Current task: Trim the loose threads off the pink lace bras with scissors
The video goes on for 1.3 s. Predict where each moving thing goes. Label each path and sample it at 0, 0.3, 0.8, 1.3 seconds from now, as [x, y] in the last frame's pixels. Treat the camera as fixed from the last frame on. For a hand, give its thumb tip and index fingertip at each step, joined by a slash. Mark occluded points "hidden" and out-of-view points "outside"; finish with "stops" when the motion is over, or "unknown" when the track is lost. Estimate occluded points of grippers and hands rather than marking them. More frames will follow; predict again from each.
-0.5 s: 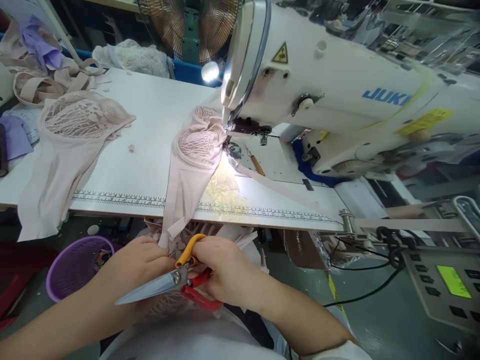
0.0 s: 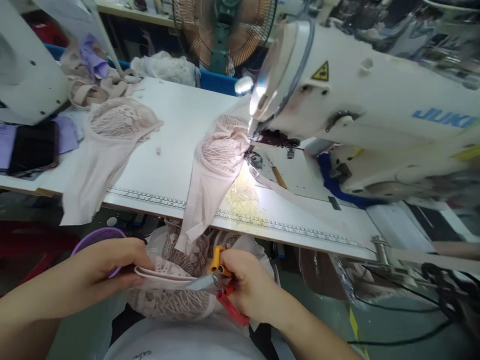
scissors with yellow and red handles: [216, 281] [224, 286] [237, 288] [222, 310]
pink lace bra piece: [173, 295] [167, 301] [178, 304] [177, 296]
right hand: [218, 286]/[231, 285] [219, 289]/[219, 291] [220, 284]/[228, 293] [229, 285]/[219, 293]

